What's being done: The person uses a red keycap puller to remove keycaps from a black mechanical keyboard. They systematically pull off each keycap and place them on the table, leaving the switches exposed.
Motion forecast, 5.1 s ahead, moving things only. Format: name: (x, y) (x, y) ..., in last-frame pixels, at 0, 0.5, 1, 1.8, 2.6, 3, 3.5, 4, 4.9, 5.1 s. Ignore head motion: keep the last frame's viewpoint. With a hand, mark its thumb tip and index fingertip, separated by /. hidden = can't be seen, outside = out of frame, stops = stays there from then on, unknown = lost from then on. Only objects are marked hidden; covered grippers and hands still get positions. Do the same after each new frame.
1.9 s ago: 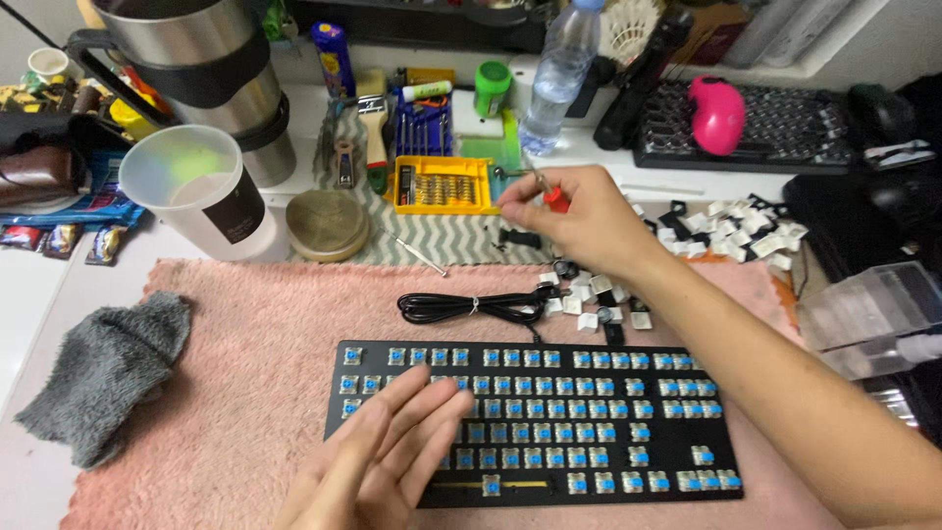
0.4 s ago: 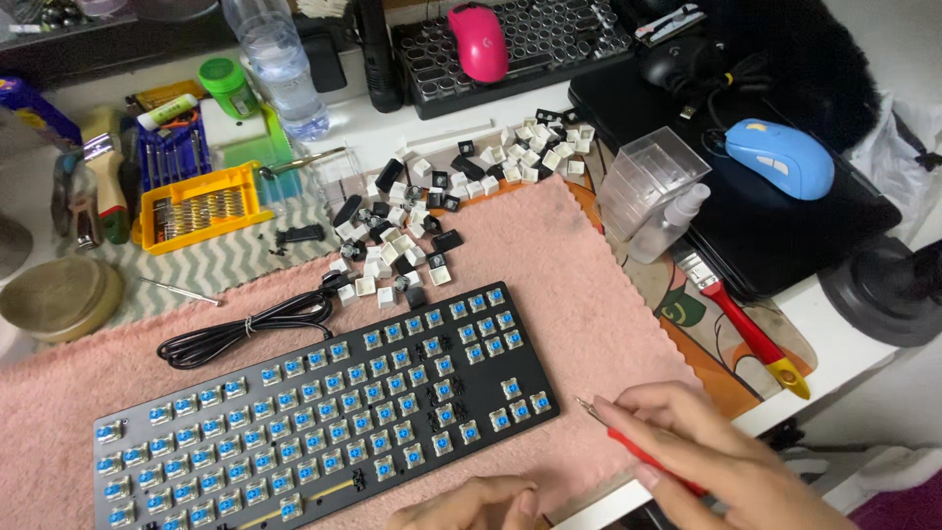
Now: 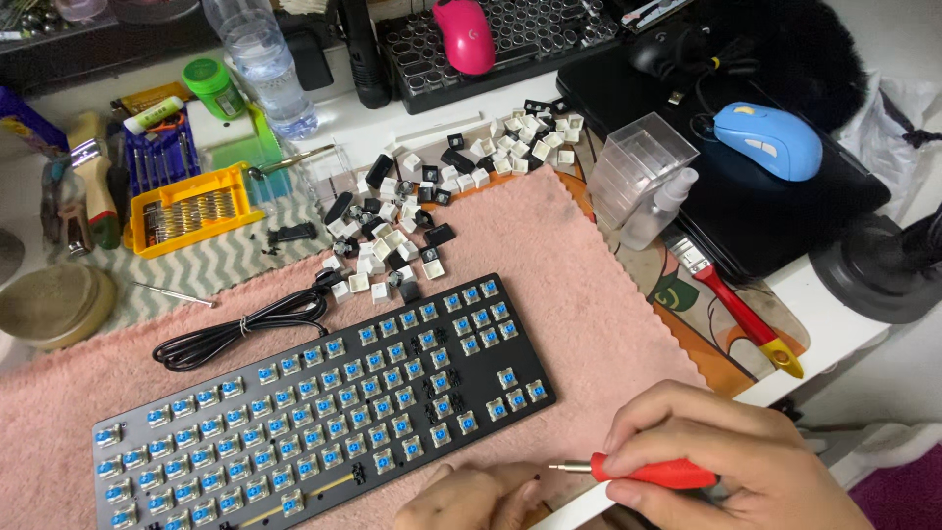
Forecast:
red-handled screwdriver: (642, 470) (621, 466) (555, 432) hidden hidden (520, 401) (514, 401) (523, 383) (513, 394) (519, 395)
left hand: (532, 481)/(547, 469) (523, 495)/(540, 487) (532, 451)/(539, 429) (518, 427)/(516, 415) (502, 419)/(467, 459) (494, 416)/(475, 446) (511, 496)/(511, 504) (450, 505)/(433, 458) (427, 450)/(473, 475) (414, 449)/outside
right hand: (606, 486)/(606, 482) (599, 483)/(598, 485) (613, 466)/(565, 476) (597, 407)/(542, 431) (582, 411)/(539, 426) (616, 401)/(545, 416) (510, 411)/(477, 377) (510, 418)/(526, 366) (533, 388)/(514, 367) (513, 403)/(526, 385)

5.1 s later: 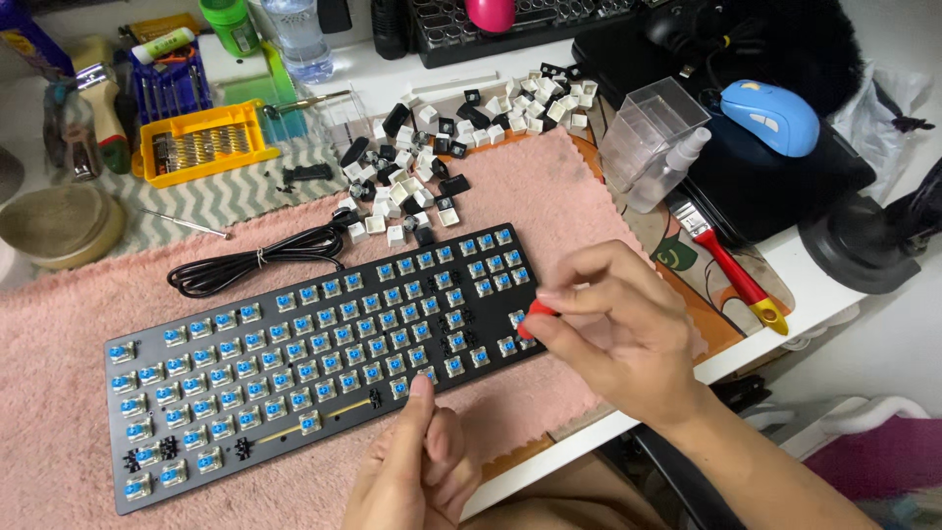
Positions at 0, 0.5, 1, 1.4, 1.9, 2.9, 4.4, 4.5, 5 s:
red-handled screwdriver: (536, 315) (523, 311) (527, 311) (532, 315) (534, 314) (616, 292) (538, 202) (536, 203) (527, 225)
left hand: (421, 379)/(429, 461) (444, 395)/(464, 379) (390, 380)/(438, 369) (419, 386)/(421, 361) (417, 357)/(423, 325) (518, 360)/(516, 352) (500, 256)/(496, 259) (503, 254)/(497, 261) (469, 290)/(509, 279)
right hand: (529, 324)/(544, 305) (524, 308)/(530, 299) (514, 319)/(543, 299) (518, 341)/(550, 299) (532, 325)/(534, 278) (634, 279)/(634, 233) (529, 221)/(516, 172) (526, 220)/(517, 183) (519, 237)/(503, 210)

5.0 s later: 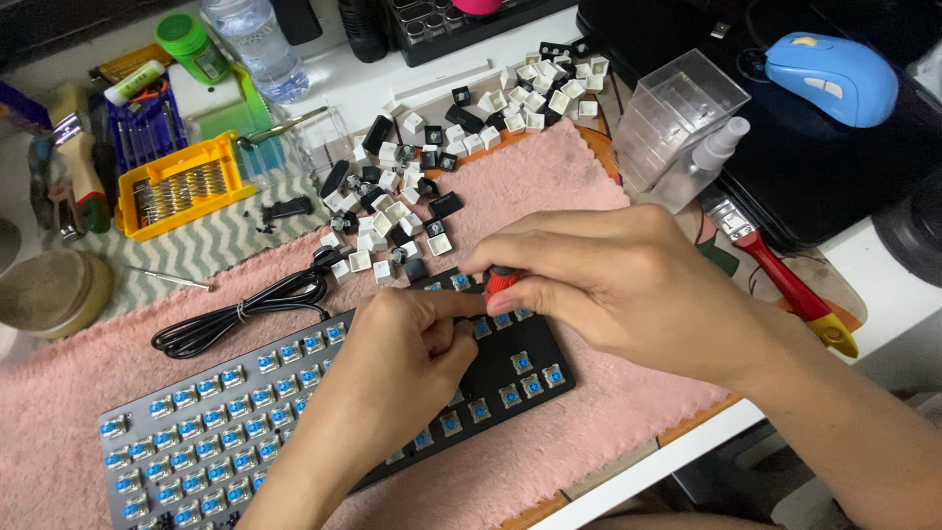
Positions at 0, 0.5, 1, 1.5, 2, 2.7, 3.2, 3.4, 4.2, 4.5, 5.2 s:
red-handled screwdriver: (500, 286) (498, 293) (499, 296) (509, 278) (499, 278) (540, 266) (565, 271) (570, 274) (573, 279) (572, 279) (523, 284)
left hand: (459, 336)/(506, 315) (454, 344)/(494, 332) (450, 339)/(487, 310) (445, 339)/(450, 323) (446, 346)/(449, 342) (470, 304)/(461, 334) (488, 311)/(479, 297) (470, 307)/(474, 314) (433, 327)/(434, 337) (439, 323)/(445, 332) (425, 287)/(438, 297)
right hand: (492, 301)/(471, 270) (491, 309)/(468, 286) (499, 309)/(471, 282) (513, 286)/(492, 260) (501, 284)/(483, 254) (542, 264)/(533, 219) (564, 264)/(560, 221) (572, 269)/(568, 226) (574, 280)/(573, 234) (571, 286)/(570, 240) (519, 299)/(517, 252)

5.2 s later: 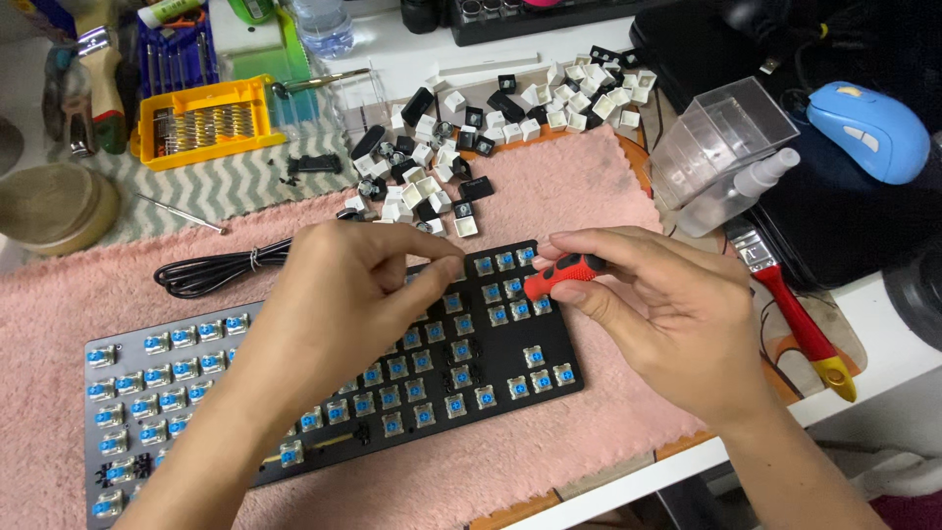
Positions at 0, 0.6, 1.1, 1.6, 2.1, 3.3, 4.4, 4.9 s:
red-handled screwdriver: (559, 275) (537, 272) (529, 263) (508, 283) hidden hidden (508, 289) (514, 284)
left hand: (454, 264)/(462, 277) (380, 238)/(396, 247) (355, 264)/(364, 209) (391, 273)/(416, 222) (378, 246)/(409, 235) (364, 262)/(374, 233) (360, 248)/(383, 232) (403, 267)/(399, 260)
right hand: (552, 290)/(559, 242) (536, 289)/(531, 239) (510, 297)/(523, 255) (526, 302)/(483, 270) (474, 291)/(538, 276) (485, 304)/(522, 261) (513, 283)/(528, 279) (542, 289)/(512, 281)

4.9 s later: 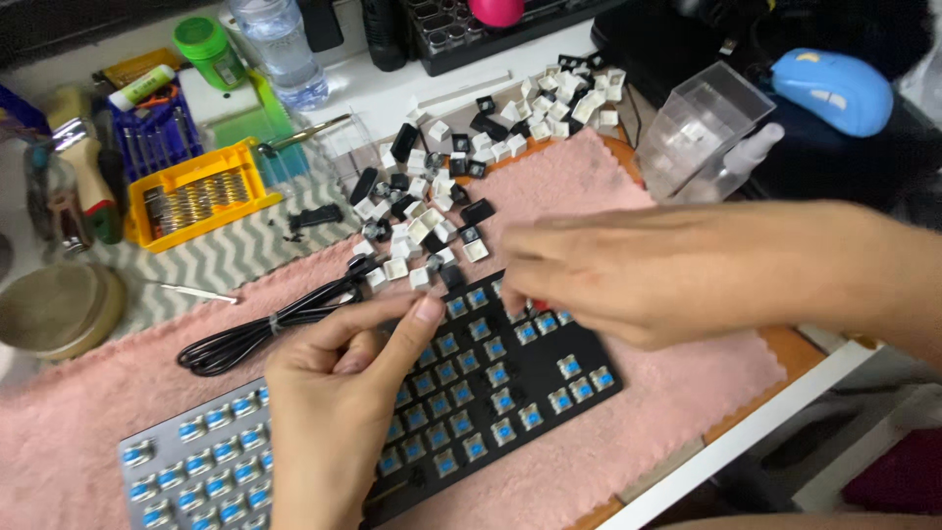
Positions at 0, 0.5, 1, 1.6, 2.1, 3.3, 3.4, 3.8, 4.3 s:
red-handled screwdriver: (539, 305) (577, 257) (601, 258) (604, 239) hidden hidden (534, 230) (531, 239) (528, 249)
left hand: (430, 309)/(423, 302) (469, 312)/(472, 297) (569, 305)/(559, 310) (568, 289)/(567, 294) (542, 236)/(540, 225) (474, 235)/(505, 230) (431, 190)/(470, 191) (358, 310)/(363, 277) (352, 423)/(367, 345)
right hand: (568, 305)/(536, 302) (550, 291)/(550, 276) (617, 259)/(586, 264) (623, 262)/(589, 263) (575, 213)/(554, 214) (506, 266)/(549, 248) (511, 263)/(484, 236) (519, 250)/(511, 240) (522, 236)/(516, 235)

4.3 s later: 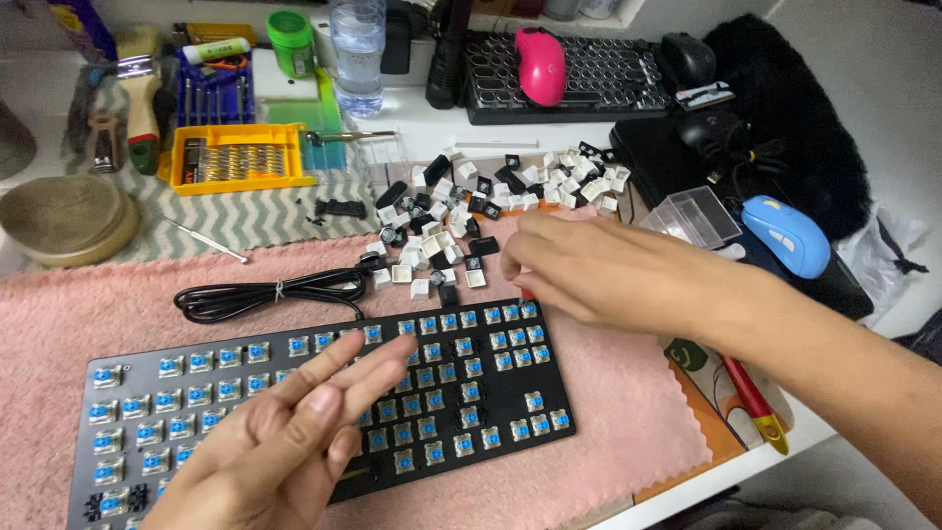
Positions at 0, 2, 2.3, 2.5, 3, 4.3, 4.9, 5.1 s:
red-handled screwdriver: (527, 293) (527, 298) (528, 297) (529, 297) (533, 292) (549, 320) (477, 281) (471, 279)
right hand: (525, 280)/(519, 279) (544, 295)/(550, 301) (526, 293)/(492, 265) (533, 291)/(519, 287) (555, 287)/(527, 290) (544, 346)/(531, 312) (465, 309)/(472, 237) (454, 308)/(469, 237)

